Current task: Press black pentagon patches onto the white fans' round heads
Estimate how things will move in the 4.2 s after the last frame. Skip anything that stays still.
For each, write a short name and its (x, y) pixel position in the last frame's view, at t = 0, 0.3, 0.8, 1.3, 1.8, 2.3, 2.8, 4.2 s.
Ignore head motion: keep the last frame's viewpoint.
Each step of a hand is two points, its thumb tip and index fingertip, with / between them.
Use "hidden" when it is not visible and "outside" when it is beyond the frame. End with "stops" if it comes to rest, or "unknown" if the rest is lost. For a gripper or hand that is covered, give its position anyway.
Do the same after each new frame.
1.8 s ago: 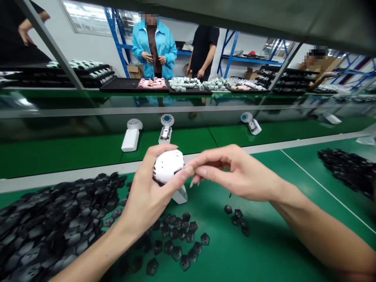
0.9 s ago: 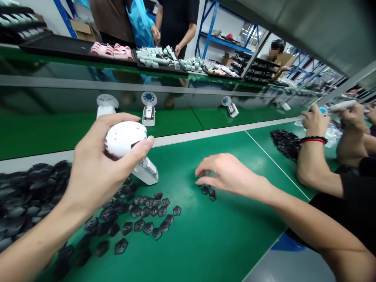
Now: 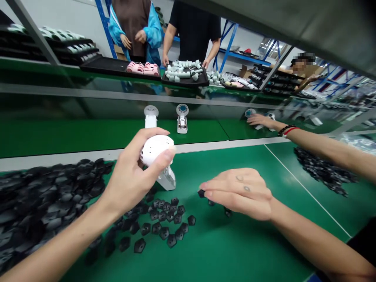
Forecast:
white handheld fan: (160, 159) (154, 159) (159, 191) (166, 197) (165, 198) (160, 203) (159, 204) hidden
black pentagon patch: (160, 151) (156, 151) (150, 150) (155, 155) (154, 157) hidden hidden hidden
black pentagon patch: (201, 193) (185, 162) (158, 164) (154, 173) (154, 173) hidden hidden hidden
left hand: (175, 148)/(168, 138) (171, 143)/(162, 142) (161, 140)/(151, 150) (157, 147)/(158, 158) (157, 140)/(159, 158) (159, 143)/(161, 164) (165, 144)/(163, 167) unknown
right hand: (215, 197)/(206, 207) (188, 164)/(180, 168) (161, 168)/(162, 167) (155, 176)/(156, 175) (154, 174)/(158, 174) (151, 179)/(168, 174) (151, 183)/(168, 171) (222, 205)/(220, 217)

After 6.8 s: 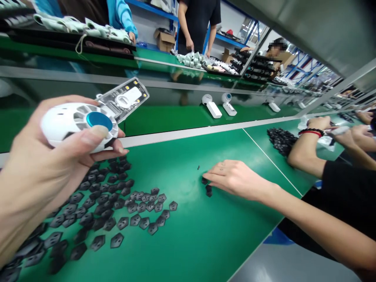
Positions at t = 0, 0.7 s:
black pentagon patch: (205, 180) (172, 173)
left hand: (113, 133)/(96, 107) (100, 131)/(115, 134)
right hand: (209, 181)/(205, 178) (172, 175)/(174, 180)

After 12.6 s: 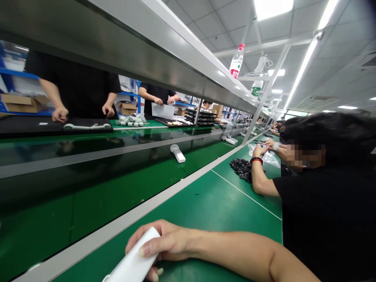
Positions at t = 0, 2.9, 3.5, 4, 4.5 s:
white handheld fan: (134, 260) outside outside outside (48, 188)
white handheld fan: hidden outside outside outside (47, 199)
right hand: (141, 261)/(121, 255) (155, 229)/(137, 236) (139, 252)/(122, 262) (139, 256)/(121, 270) (138, 262)/(123, 270)

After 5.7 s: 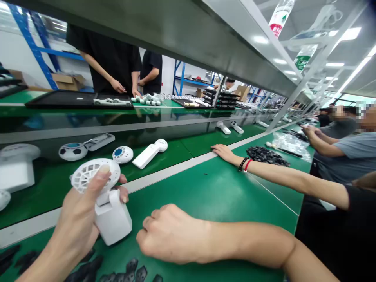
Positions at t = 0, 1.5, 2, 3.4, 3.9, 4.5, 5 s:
white handheld fan: (103, 196) (77, 246) (74, 223) (74, 220) (93, 278) outside hidden
black pentagon patch: hidden hidden (110, 198) hidden (102, 195) (115, 200) hidden
black pentagon patch: hidden hidden hidden (116, 197) (93, 234) hidden hidden
left hand: (115, 169)/(115, 176) (97, 213)/(115, 211) (84, 191)/(96, 190) (110, 205)/(93, 190) (89, 205)/(98, 201) (105, 214)/(100, 209) unknown
right hand: (148, 239)/(152, 243) (67, 278)/(127, 213) (120, 240)/(132, 239) (104, 203)/(126, 196) (74, 243)/(109, 229) outside/(124, 219) (138, 215)/(147, 212)

